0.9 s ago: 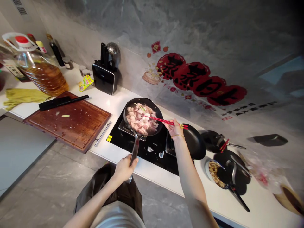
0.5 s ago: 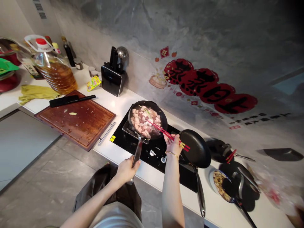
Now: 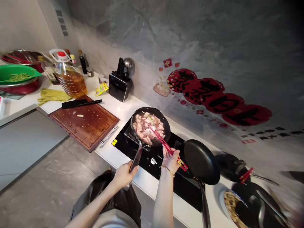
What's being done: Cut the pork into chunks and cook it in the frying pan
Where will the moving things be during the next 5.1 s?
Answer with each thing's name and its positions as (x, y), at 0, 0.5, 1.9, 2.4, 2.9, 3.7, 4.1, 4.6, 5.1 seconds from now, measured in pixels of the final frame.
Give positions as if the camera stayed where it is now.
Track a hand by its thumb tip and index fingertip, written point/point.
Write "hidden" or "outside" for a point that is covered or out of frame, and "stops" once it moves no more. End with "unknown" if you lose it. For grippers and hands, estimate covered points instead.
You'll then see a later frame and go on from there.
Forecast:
pair of red chopsticks: (169, 149) (171, 146) (163, 140) (165, 139) (166, 139) (167, 129) (163, 131) (162, 131) (161, 126)
right hand: (179, 149)/(172, 150) (182, 147)/(174, 148) (167, 136)/(164, 137) unknown

